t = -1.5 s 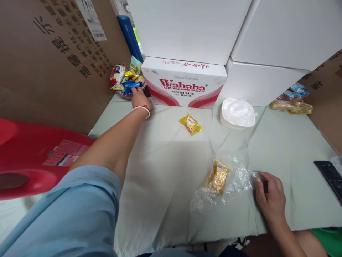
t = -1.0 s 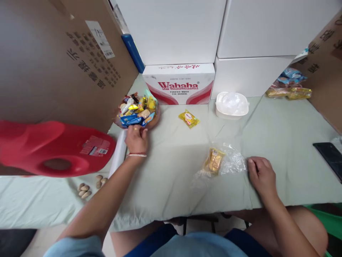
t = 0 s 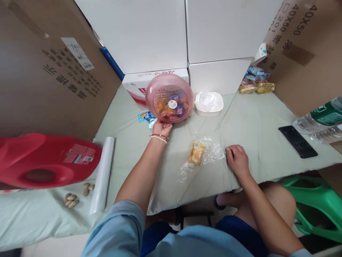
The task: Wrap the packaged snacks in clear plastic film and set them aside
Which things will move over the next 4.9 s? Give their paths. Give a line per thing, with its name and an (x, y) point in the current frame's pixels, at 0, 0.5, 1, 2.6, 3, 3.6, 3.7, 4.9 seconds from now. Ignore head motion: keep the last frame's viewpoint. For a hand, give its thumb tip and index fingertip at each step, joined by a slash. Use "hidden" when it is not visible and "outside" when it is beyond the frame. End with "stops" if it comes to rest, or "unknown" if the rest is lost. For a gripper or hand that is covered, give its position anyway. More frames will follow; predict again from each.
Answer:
translucent pink plastic bowl: (169, 98) (206, 95) (274, 105) (259, 84) (258, 87) (257, 91) stops
heap of assorted snack packets: (168, 109) (168, 117) stops
yellow packaged snack cake: (197, 153) (197, 153) (198, 151) (191, 154) (191, 154) (191, 154) (189, 156) (186, 161)
clear plastic film sheet: (202, 157) (202, 157) (197, 150) (185, 157) (190, 158) (191, 157) (190, 156) (183, 166)
left hand: (164, 113)/(164, 113) (185, 116)/(187, 119) (197, 163)/(202, 154) (182, 175)/(187, 160) (185, 176)/(180, 157) (177, 170)/(176, 165) (166, 160)/(169, 159) (192, 178)/(190, 165)
right hand: (228, 149)/(226, 152) (247, 145)/(247, 120) (266, 126)/(270, 127) (248, 95)/(250, 97) (245, 95)/(248, 91) (206, 162)/(205, 164) (212, 167)/(211, 169) (180, 208)/(173, 199)

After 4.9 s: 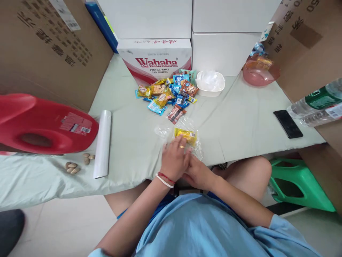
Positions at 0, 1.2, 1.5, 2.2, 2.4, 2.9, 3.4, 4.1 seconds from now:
yellow packaged snack cake: (185, 136) (184, 141) (184, 138) (175, 142) (176, 146) (180, 147) (180, 147) (178, 150)
clear plastic film sheet: (182, 140) (181, 153) (181, 151) (177, 153) (177, 153) (182, 152) (179, 149) (179, 149)
small dark and yellow candy packet: (191, 99) (191, 99) (191, 99) (191, 99) (191, 99) (191, 99) (194, 95) (173, 146)
left hand: (190, 149)/(189, 139) (169, 153)/(168, 140) (173, 143)/(172, 130) (168, 148)/(166, 135) (163, 145)/(163, 133) (166, 144)/(163, 131) stops
right hand: (179, 174)/(172, 167) (222, 164)/(218, 167) (188, 143)/(182, 133) (177, 148)/(172, 140) (179, 154)/(180, 138) (201, 131)/(198, 131) (192, 98)/(194, 100) (184, 149)/(171, 143)

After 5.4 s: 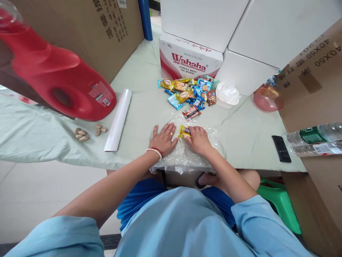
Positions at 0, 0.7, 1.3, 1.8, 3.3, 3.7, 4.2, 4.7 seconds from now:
yellow packaged snack cake: (187, 133) (188, 137) (188, 139) (186, 139) (190, 139) stops
clear plastic film sheet: (187, 144) (187, 144) (187, 144) (185, 146) (190, 136) stops
left hand: (177, 137)/(178, 125) (176, 136)/(176, 125) (175, 134)/(175, 124) (166, 138)/(165, 126) (167, 139)/(165, 140) (165, 135)/(167, 120) (174, 120)/(175, 131) (167, 150)/(169, 139)
right hand: (186, 135)/(188, 128) (188, 143)/(187, 133) (193, 141)/(190, 136) (190, 140)/(187, 134) (212, 132)/(210, 132) (209, 131)/(209, 135) stops

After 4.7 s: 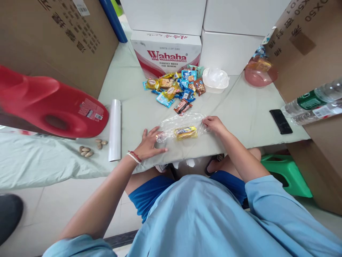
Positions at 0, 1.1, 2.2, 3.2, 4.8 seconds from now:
yellow packaged snack cake: (186, 133) (186, 133) (183, 136) (179, 136) (180, 132)
clear plastic film sheet: (183, 129) (185, 130) (183, 135) (179, 136) (181, 132)
small dark and yellow candy packet: (185, 131) (185, 131) (182, 133) stops
left hand: (166, 148)/(166, 137) (174, 133)/(184, 132) (174, 126)/(174, 108) (172, 140)/(168, 136) (184, 133)/(177, 130)

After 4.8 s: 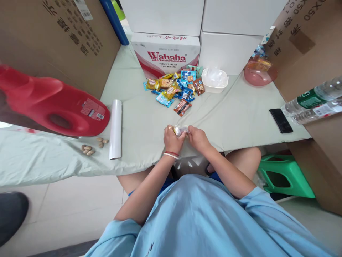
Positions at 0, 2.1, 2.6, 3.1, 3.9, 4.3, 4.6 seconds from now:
yellow packaged snack cake: (179, 131) hidden (253, 71) stops
clear plastic film sheet: (181, 131) hidden (253, 71) stops
clear plastic film sheet: hidden hidden (213, 74) (211, 74) (188, 126) (202, 131) (203, 129)

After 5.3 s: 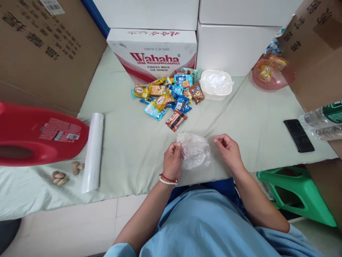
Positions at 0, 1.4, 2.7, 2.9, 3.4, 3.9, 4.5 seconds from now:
clear plastic film sheet: (193, 151) (192, 154) (193, 150) (197, 152) (191, 153) (191, 164) (193, 158)
left hand: (183, 142)/(179, 149) (182, 151)/(179, 153) (174, 158)/(163, 146) (172, 158)/(166, 148) (168, 157)/(164, 147) (156, 170)/(155, 157) (186, 166)/(193, 157)
right hand: (212, 140)/(214, 143) (206, 155)/(206, 155) (199, 161)/(196, 158) (195, 163)/(195, 160) (207, 145)/(210, 148) (195, 134)/(200, 134) (198, 148)/(194, 141)

